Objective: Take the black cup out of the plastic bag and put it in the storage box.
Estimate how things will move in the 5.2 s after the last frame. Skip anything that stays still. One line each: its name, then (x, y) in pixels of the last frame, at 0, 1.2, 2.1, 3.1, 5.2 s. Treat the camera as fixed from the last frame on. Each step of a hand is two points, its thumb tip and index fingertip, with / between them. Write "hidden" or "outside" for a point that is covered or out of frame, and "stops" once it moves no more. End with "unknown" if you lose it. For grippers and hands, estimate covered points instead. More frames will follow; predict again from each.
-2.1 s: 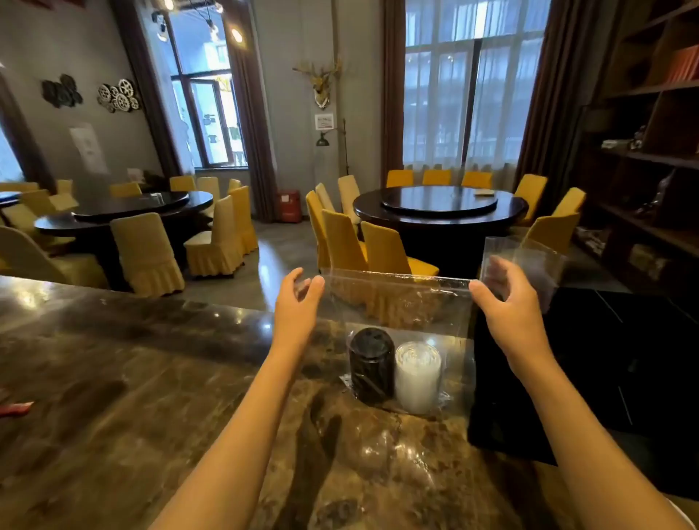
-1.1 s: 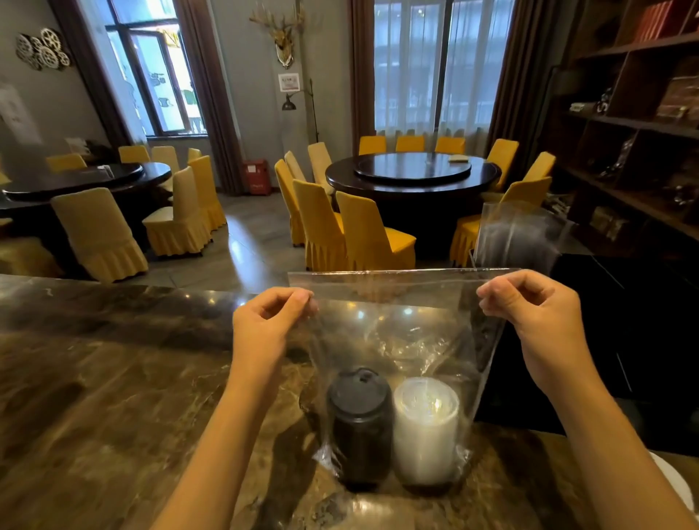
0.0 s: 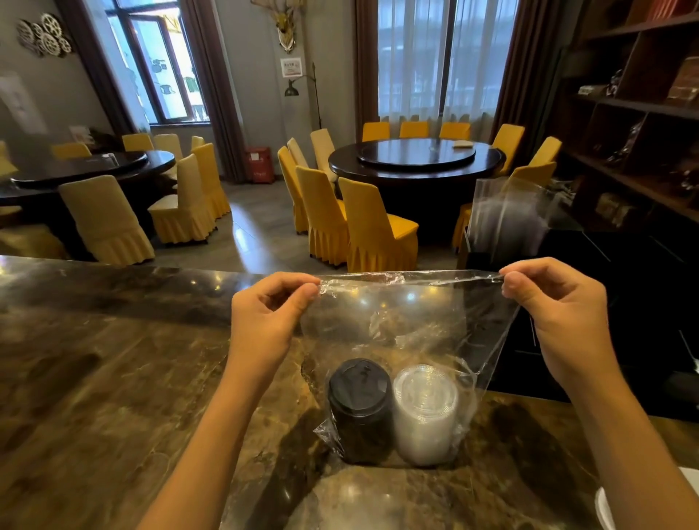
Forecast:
clear plastic bag: (406, 352) (420, 339) (454, 333) (454, 341) (451, 344)
black ribbed cup (stack of black lids): (360, 410) (376, 402) (386, 392) (371, 348) (413, 330)
transparent cup (stack of clear lids): (425, 413) (437, 405) (437, 405) (397, 405) (372, 374)
left hand: (312, 288)/(318, 279) (317, 254)/(324, 262) (379, 438)/(358, 365) (330, 376)/(343, 379) (384, 365)/(347, 337)
right hand: (508, 271)/(500, 269) (408, 326)/(389, 340) (366, 362)/(368, 376) (385, 328)/(370, 334) (447, 320)/(412, 333)

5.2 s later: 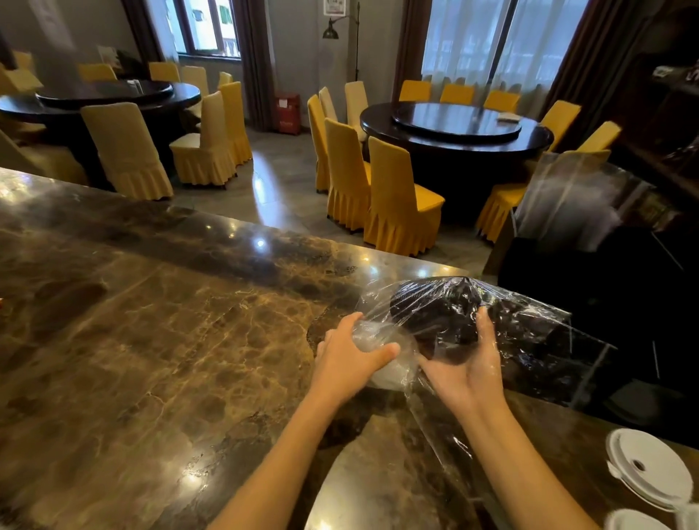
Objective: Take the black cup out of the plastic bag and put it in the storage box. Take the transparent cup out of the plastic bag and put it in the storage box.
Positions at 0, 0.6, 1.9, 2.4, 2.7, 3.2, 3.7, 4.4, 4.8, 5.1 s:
clear plastic bag: (481, 339) (403, 340) (290, 264) (290, 264) (290, 264) (290, 264) (290, 264) (312, 296) (370, 321) (396, 309)
black ribbed cup (stack of black lids): (437, 315) (486, 337) (619, 319) (557, 298) (554, 308) (536, 315) stops
transparent cup (stack of clear lids): (384, 355) (351, 333) (296, 329) (296, 329) (296, 329) (296, 329) (296, 329) (301, 326) (334, 332) (349, 325)
left hand: (398, 347)/(360, 309) (362, 325)/(332, 297) (646, 318)/(599, 269) (551, 263)/(539, 260) (556, 275)/(535, 266) (531, 312)/(505, 278) (360, 367)/(372, 369) (275, 334)/(278, 341) (307, 324)/(308, 346) (312, 310)/(318, 313)
right hand: (478, 310)/(432, 316) (542, 347)/(489, 322) (641, 321)/(608, 304) (576, 362)/(560, 350) (554, 372)/(524, 363) (551, 387)/(526, 369) (460, 227)/(423, 213) (296, 307)/(318, 308) (341, 312)/(339, 320) unknown

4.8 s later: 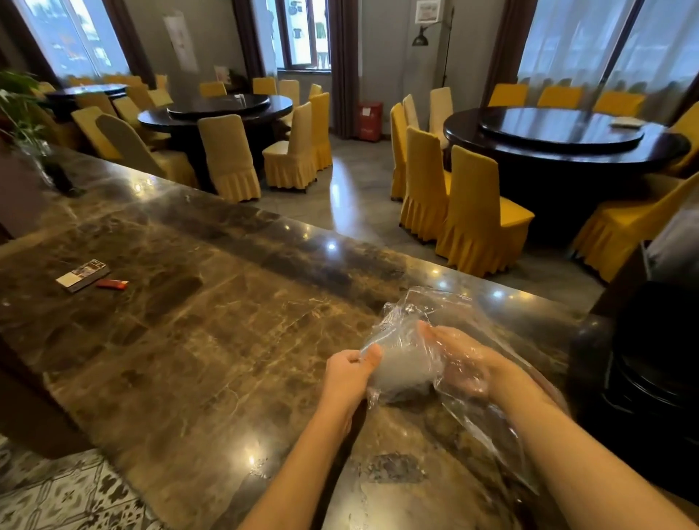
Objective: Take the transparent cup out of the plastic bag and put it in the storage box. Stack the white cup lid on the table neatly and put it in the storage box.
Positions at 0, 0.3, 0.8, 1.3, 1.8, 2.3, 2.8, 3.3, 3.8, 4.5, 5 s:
clear plastic bag: (448, 355) (481, 348) (443, 356) (426, 344) stops
transparent cup (stack of clear lids): (404, 356) (422, 353) (461, 347) (546, 334) outside outside outside outside outside stops
left hand: (378, 345)/(377, 368) (385, 333)/(391, 337) (350, 322)/(359, 336) (443, 287)/(450, 273) outside outside outside outside outside outside outside

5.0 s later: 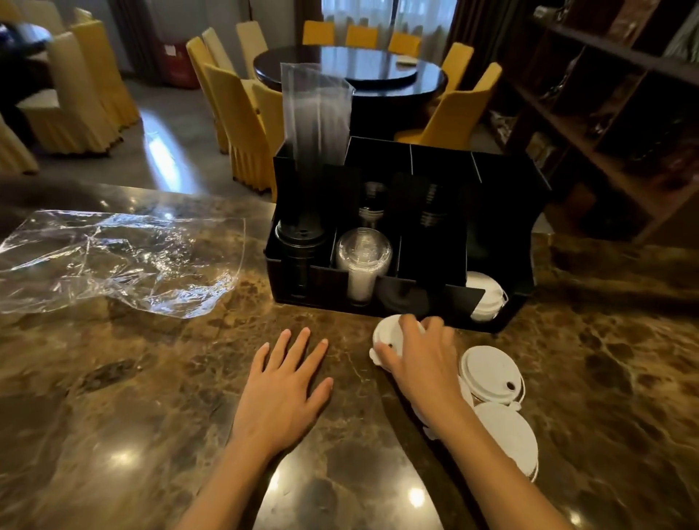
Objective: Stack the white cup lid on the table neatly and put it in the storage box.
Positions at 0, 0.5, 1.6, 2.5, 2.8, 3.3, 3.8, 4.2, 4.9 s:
white cup lid: (400, 338) (395, 344) (436, 386) (425, 387) (423, 388) (496, 351) (489, 366) (536, 409) (515, 438)
white cup lid: (398, 345) (393, 352) (434, 395) (422, 395) (420, 395) (492, 358) (486, 372) (533, 414) (511, 443)
white cup lid: (450, 396) (450, 396) (450, 396) (426, 405) (423, 405) (491, 365) (488, 378) (537, 420) (518, 451)
white cup lid: (491, 374) (491, 374) (491, 374) (491, 374) (491, 374) (491, 374) (484, 383) (531, 426) (509, 455)
white cup lid: (507, 439) (507, 439) (507, 439) (507, 439) (507, 439) (507, 439) (507, 439) (507, 439) (500, 460)
right hand: (379, 338)/(402, 316) (379, 367)/(393, 335) (420, 432)/(435, 378) (409, 430)/(423, 380) (412, 425)/(404, 366) (482, 385)/(482, 328) (477, 399)/(470, 346) (526, 451)/(520, 376) (503, 484)/(500, 407)

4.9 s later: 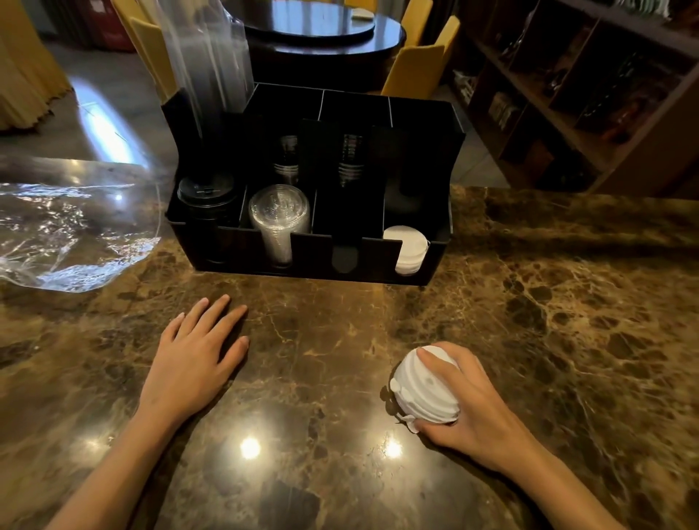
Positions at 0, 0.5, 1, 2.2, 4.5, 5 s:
white cup lid: (427, 380) (393, 336) (382, 315) (393, 297) hidden (411, 255)
left hand: (245, 337)/(243, 308) (398, 417)/(366, 295) (392, 377)/(357, 270) (382, 355)/(356, 258) unknown
right hand: (413, 423)/(412, 352) (360, 349)/(391, 291) (385, 317)/(379, 268) (384, 295)/(381, 260) unknown

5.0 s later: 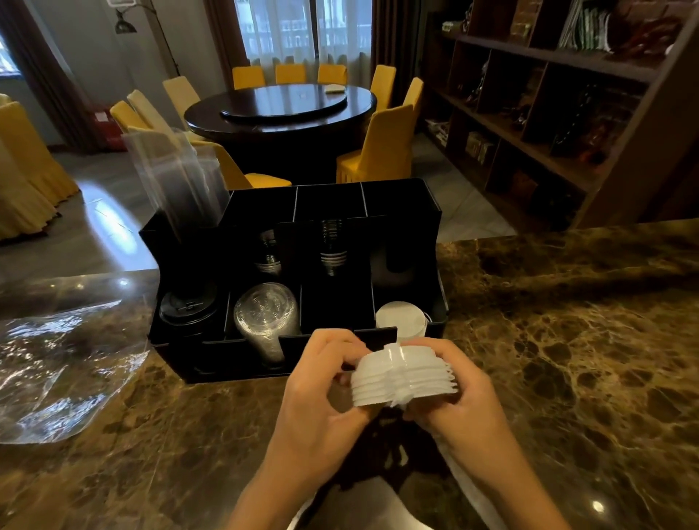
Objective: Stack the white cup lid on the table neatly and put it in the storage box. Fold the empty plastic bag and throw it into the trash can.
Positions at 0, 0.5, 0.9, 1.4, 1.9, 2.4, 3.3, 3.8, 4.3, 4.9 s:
clear plastic bag: (63, 366) (63, 366) (63, 366) (63, 366) (63, 366) (63, 366) (63, 366) (63, 366) (63, 366) (103, 355)
white cup lid: (403, 365) (378, 360) (400, 312) (416, 298) (417, 310) (418, 313) (416, 312) (394, 310) hidden hidden
left hand: (396, 385)/(380, 356) (387, 363)/(377, 357) (418, 345)/(395, 284) (419, 315)/(423, 265) (418, 331)/(424, 282) (416, 333)/(419, 290) (408, 320)/(412, 292) (324, 356)/(329, 330) outside outside
right hand: (391, 393)/(395, 347) (388, 359)/(415, 334) (392, 363)/(380, 338) (406, 335)/(400, 316) (404, 344)/(398, 336) (416, 385)/(401, 360) (411, 390)/(391, 369) (375, 383)/(348, 365) (78, 465)/(74, 437) (51, 420)/(73, 393)

